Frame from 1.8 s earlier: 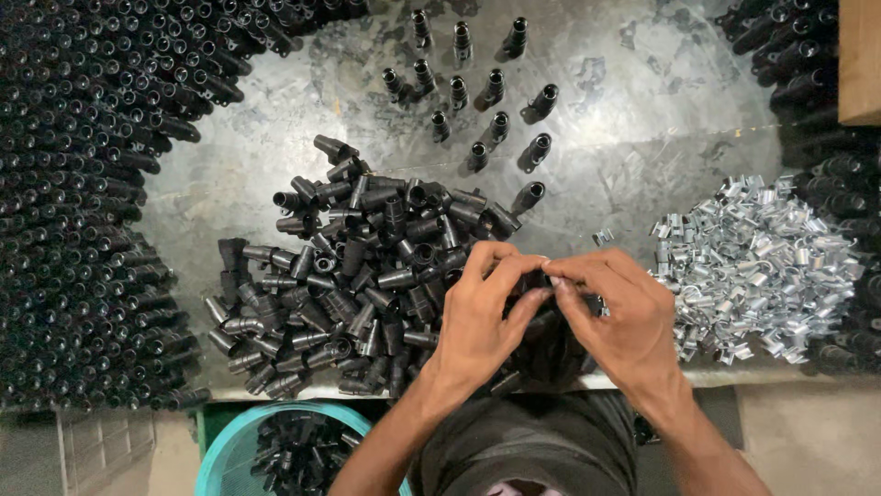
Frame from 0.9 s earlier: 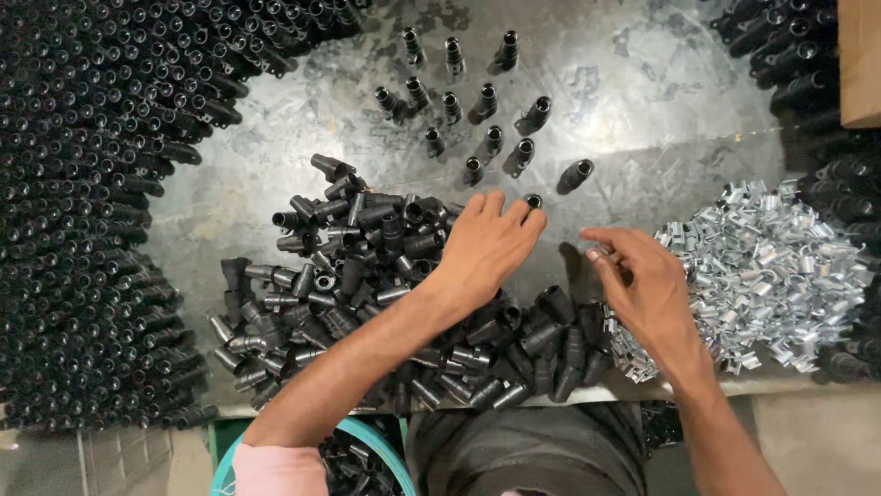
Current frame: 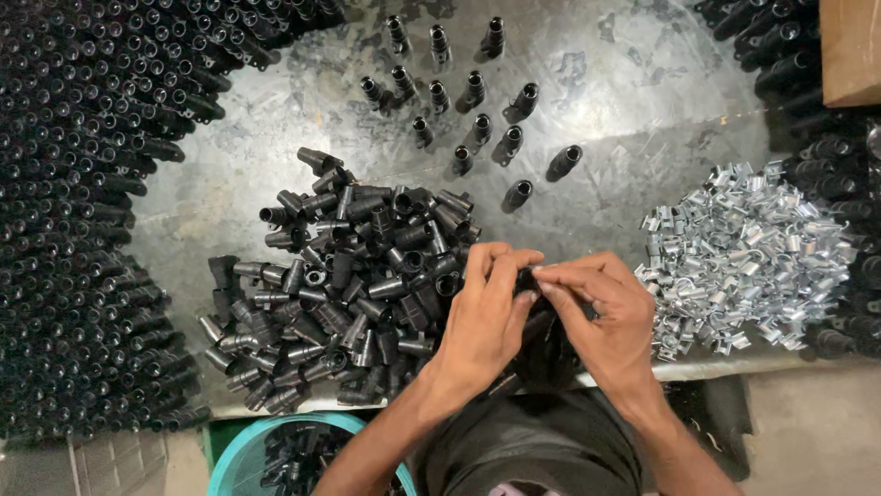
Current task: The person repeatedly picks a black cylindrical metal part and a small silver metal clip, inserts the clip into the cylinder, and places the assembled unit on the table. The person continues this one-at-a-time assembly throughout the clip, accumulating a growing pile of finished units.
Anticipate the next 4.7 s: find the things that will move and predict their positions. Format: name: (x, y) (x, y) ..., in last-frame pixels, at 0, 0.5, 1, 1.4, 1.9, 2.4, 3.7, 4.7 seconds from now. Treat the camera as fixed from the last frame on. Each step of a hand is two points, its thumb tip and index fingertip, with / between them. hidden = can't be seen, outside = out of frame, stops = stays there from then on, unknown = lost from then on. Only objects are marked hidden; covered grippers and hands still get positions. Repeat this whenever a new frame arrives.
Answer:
black cylindrical part: (524, 281) (558, 119) (547, 116) stops
black cylindrical part: hidden hidden hidden (478, 222) (515, 279) (575, 218) hidden hidden
black cylindrical part: hidden hidden hidden (423, 163) (423, 163) (421, 165) (509, 271) (475, 190)
small silver clip: hidden hidden hidden (565, 273) (525, 273) hidden hidden hidden
small silver clip: hidden hidden (615, 233) (615, 233) (615, 233) hidden (538, 268) hidden
left hand: (532, 295)/(532, 255) (560, 114)/(562, 88) (457, 209)/(473, 199) (489, 228)/(492, 212) (507, 262)/(524, 259) (424, 149)/(400, 136) (510, 286)/(508, 254) (517, 272)/(531, 255)
right hand: (552, 286)/(547, 269) (630, 273)/(633, 260) (620, 250)/(618, 240) (575, 276)/(566, 260) (536, 307)/(535, 274) (592, 236)/(623, 201) (547, 274)/(532, 256) (560, 279)/(556, 261)

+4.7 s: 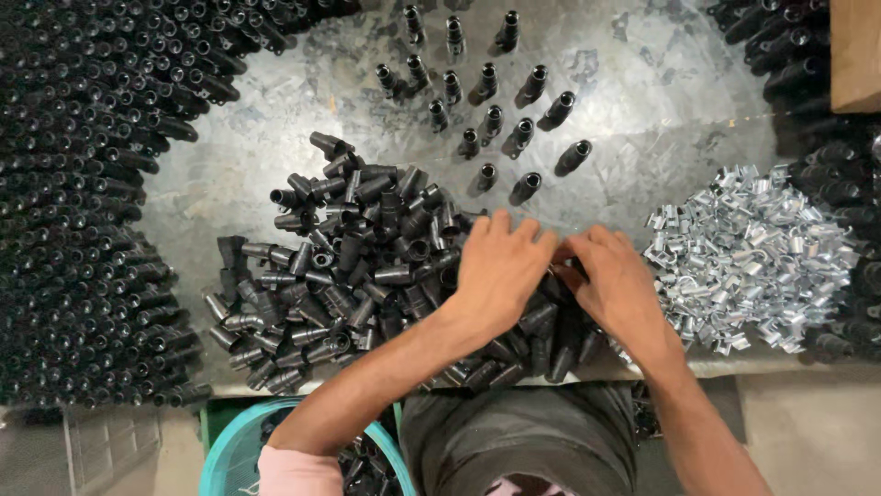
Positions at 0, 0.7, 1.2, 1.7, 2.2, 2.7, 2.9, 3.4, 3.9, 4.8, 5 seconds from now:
black cylindrical part: (574, 156) (574, 156) (574, 156) (574, 156) (551, 122) hidden hidden hidden hidden hidden hidden
black cylindrical part: hidden (535, 248) (543, 277) (564, 201) (536, 151) hidden hidden hidden hidden hidden hidden
black cylindrical part: (486, 176) (486, 176) (486, 176) (486, 176) (490, 155) hidden hidden hidden hidden hidden hidden
black cylindrical part: (414, 25) (414, 25) (414, 25) (414, 25) (414, 25) (409, 14) outside hidden hidden hidden hidden
black cylindrical part: (454, 36) (454, 36) (454, 36) (454, 36) (454, 36) (439, 5) outside hidden hidden hidden hidden
black cylindrical part: (509, 29) (509, 29) (509, 29) (509, 29) (509, 29) outside outside hidden hidden hidden hidden
black cylindrical part: (387, 80) (387, 80) (387, 80) (387, 80) (387, 80) (400, 41) (376, 2) hidden hidden hidden hidden
black cylindrical part: (526, 187) (526, 187) (526, 187) (526, 187) (516, 154) hidden hidden hidden hidden hidden hidden
left hand: (522, 260)/(537, 243) (528, 259)/(544, 227) (549, 291)/(533, 238) (479, 197)/(412, 118) (510, 163)/(409, 103) (458, 66)/(344, 36) (431, 22)/outside outside (427, 0)/outside (402, 303)/(351, 283) (397, 322)/(348, 302)
right hand: (565, 269)/(561, 250) (563, 258)/(560, 237) (561, 288)/(562, 261) (560, 226)/(618, 150) (519, 178)/(585, 87) (467, 82)/(510, 19) (447, 42)/outside outside outside outside outside

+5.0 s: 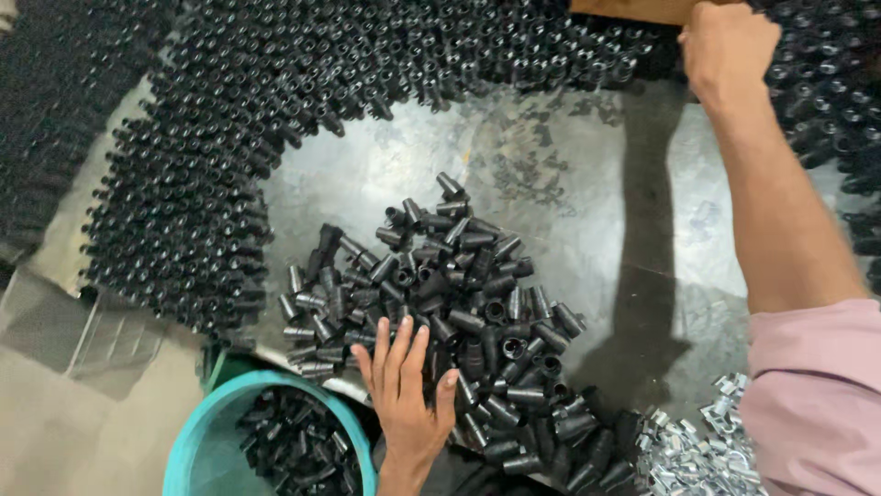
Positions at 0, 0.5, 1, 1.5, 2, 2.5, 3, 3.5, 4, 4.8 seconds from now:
black cylindrical part: hidden hidden (460, 160) (533, 387) (547, 407) (605, 278) (602, 267) stops
black cylindrical part: hidden hidden hidden hidden hidden hidden (615, 334) (614, 409) (600, 428) (588, 466)
small silver clip: hidden hidden hidden (592, 402) (560, 408) hidden hidden hidden hidden hidden
small silver clip: hidden hidden hidden hidden hidden hidden (687, 385) (633, 395) (600, 404) hidden
left hand: (453, 371)/(419, 333) (385, 351)/(371, 314) (462, 172)/(467, 149) (535, 409)/(547, 381) (541, 421)/(558, 396) (609, 291)/(617, 273) (599, 332)/(600, 319) (583, 390)/(604, 368) (578, 415)/(598, 387) (573, 467)/(577, 440)
right hand: (694, 36)/(702, 36) (680, 217)/(688, 215) (654, 412)/(650, 395) (595, 412)/(597, 386) (565, 431)/(564, 412) (738, 389)/(752, 376) (685, 387)/(688, 378) (638, 399)/(637, 384) (603, 410)/(608, 395) (578, 466)/(578, 436)

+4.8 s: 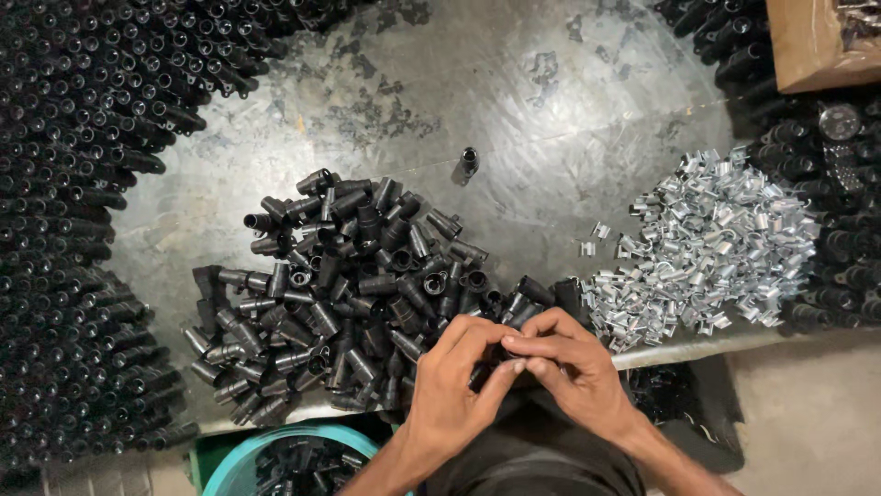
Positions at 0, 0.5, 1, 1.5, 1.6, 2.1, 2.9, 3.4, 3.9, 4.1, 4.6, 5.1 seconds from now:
black cylindrical part: (504, 353) (431, 140) stops
black cylindrical part: hidden hidden (475, 262) (487, 300) (499, 286) (466, 100) stops
black cylindrical part: hidden hidden hidden hidden hidden hidden (471, 275) (379, 136) stops
black cylindrical part: hidden hidden hidden hidden hidden hidden hidden hidden (482, 279) (506, 292) (505, 301) (496, 288)
small silver clip: hidden (598, 228) (510, 268) (497, 295) (505, 283) hidden hidden hidden hidden hidden hidden hidden
small silver clip: hidden hidden hidden hidden hidden (592, 245) (480, 261) hidden hidden hidden hidden hidden
small silver clip: hidden hidden hidden hidden hidden hidden hidden (608, 234) (588, 237) (582, 237) (571, 232) (511, 273)
left hand: (518, 360)/(510, 334) (436, 166)/(407, 124) (466, 262)/(483, 248) (498, 312)/(489, 280) (506, 292)/(495, 270) (460, 138)/(432, 114) (488, 271)/(475, 247) (396, 171)/(369, 151) (491, 288)/(495, 259) (509, 298)/(516, 268) (511, 304)/(515, 273) (492, 291)/(496, 259)
right hand: (529, 356)/(517, 330) (598, 237)/(593, 216) (523, 272)/(519, 259) (515, 308)/(500, 283) (531, 310)/(516, 271) (583, 249)/(582, 233) (535, 278)/(531, 242) (604, 247)/(606, 231) (587, 242)/(597, 227) (588, 238)/(598, 226) (569, 239)/(567, 226) (521, 280)/(515, 260)

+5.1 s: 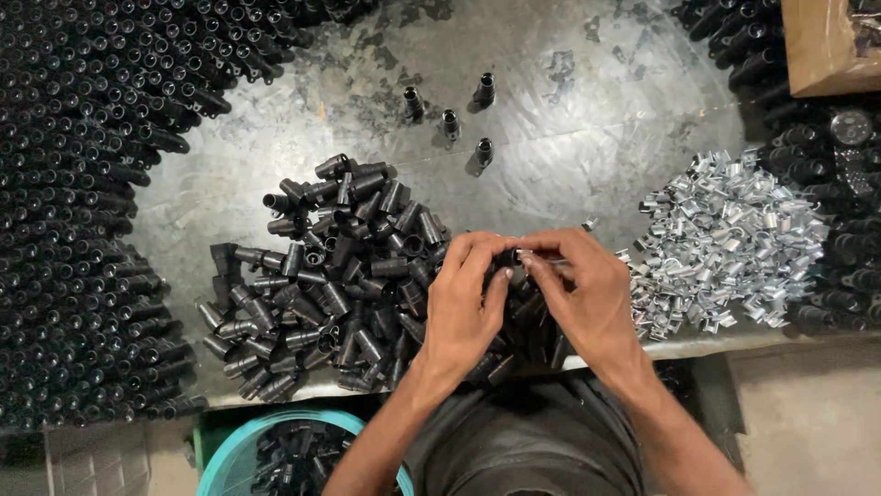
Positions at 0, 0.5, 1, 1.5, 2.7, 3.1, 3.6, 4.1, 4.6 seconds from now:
black cylindrical part: (509, 258) (457, 112) (489, 37) stops
black cylindrical part: hidden hidden hidden (381, 172) (393, 101) stops
black cylindrical part: hidden hidden hidden (311, 138) (311, 138) (297, 130) (478, 255) (461, 262) (339, 97)
small silver clip: hidden hidden hidden hidden (642, 243) (612, 225) (490, 247) hidden hidden
small silver clip: hidden hidden hidden hidden (439, 111) (439, 111) (439, 111) (439, 111) (477, 96)
left hand: (503, 270)/(508, 238) (469, 130)/(460, 104) (372, 161)/(377, 148) (366, 175)/(386, 161) (397, 105)/(379, 74) (320, 141)/(296, 114) (484, 261)/(491, 246) (469, 282)/(474, 246) (366, 99)/(351, 71)
right hand: (531, 261)/(527, 241) (577, 229)/(584, 201) (587, 221)/(579, 209) (538, 237)/(531, 225) (635, 248)/(644, 236) (610, 229)/(611, 222) (511, 249)/(500, 234) (481, 268)/(467, 250) (428, 116)/(440, 90)

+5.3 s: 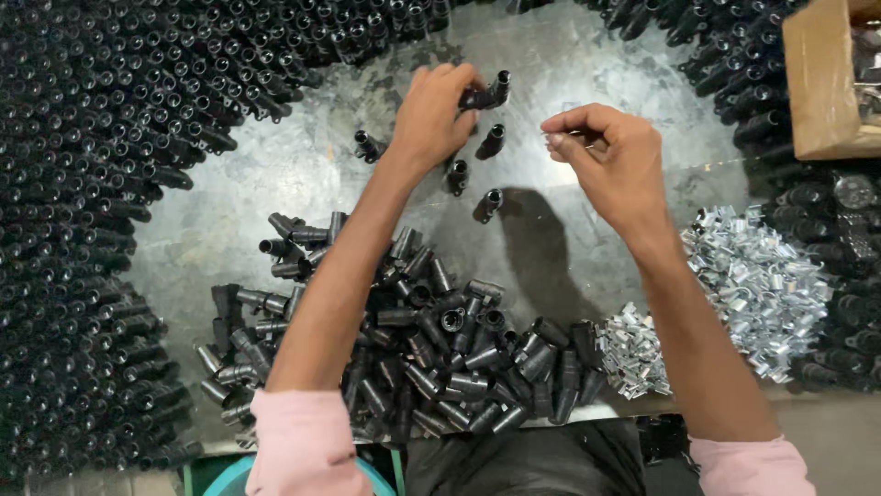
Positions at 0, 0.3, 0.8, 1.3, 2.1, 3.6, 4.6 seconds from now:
black cylindrical part: (476, 98) (463, 167) (467, 214) (439, 106) (444, 121) stops
black cylindrical part: hidden hidden hidden hidden (448, 262) (490, 326) (393, 121)
small silver clip: (549, 139) (485, 161) (481, 208) hidden hidden hidden hidden
small silver clip: hidden hidden hidden hidden (604, 280) (501, 315) hidden
left hand: (474, 114)/(477, 87) (476, 182)/(457, 152) (489, 223)/(478, 196) (452, 106)/(436, 78) (452, 272)/(444, 250) (500, 321)/(493, 295) (461, 295)/(465, 266)
right hand: (552, 141)/(550, 124) (496, 160)/(488, 147) (495, 212)/(486, 195) (657, 276)/(664, 256) (590, 284)/(605, 287) (572, 326)/(567, 291) (537, 299)/(530, 281)

